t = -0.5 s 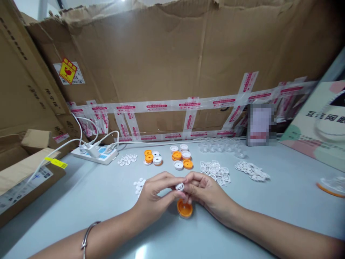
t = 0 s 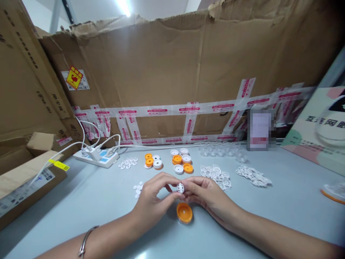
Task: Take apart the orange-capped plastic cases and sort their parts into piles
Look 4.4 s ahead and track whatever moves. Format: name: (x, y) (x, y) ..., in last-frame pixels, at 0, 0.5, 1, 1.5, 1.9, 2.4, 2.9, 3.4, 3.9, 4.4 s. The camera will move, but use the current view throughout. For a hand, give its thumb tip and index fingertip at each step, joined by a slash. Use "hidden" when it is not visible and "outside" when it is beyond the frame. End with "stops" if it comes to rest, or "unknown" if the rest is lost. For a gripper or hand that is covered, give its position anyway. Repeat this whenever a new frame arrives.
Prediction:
white plastic lens holder stem: (179, 189) (180, 188) (181, 191) (177, 185) (175, 182) (172, 180) (174, 179) (178, 182) (180, 184) (179, 186)
white perforated basket flap: (181, 189) (182, 188) (183, 191) (183, 186) (183, 184) (188, 172) (222, 172) hidden hidden hidden
left hand: (181, 194)/(183, 187) (180, 193)/(183, 189) (181, 195)/(185, 191) (176, 190)/(180, 185) (177, 186)/(178, 182) (175, 183)/(175, 179) (176, 181)/(179, 176) (178, 184)/(176, 179) (177, 190)/(185, 180) (176, 190)/(184, 183)
right hand: (182, 183)/(179, 189) (180, 182)/(180, 193) (180, 191)/(184, 201) (181, 180)/(179, 188) (180, 190)/(177, 181) (189, 174)/(189, 174) (224, 178)/(220, 176) (186, 184)/(183, 182) (180, 190)/(183, 190) (180, 188)/(178, 191)

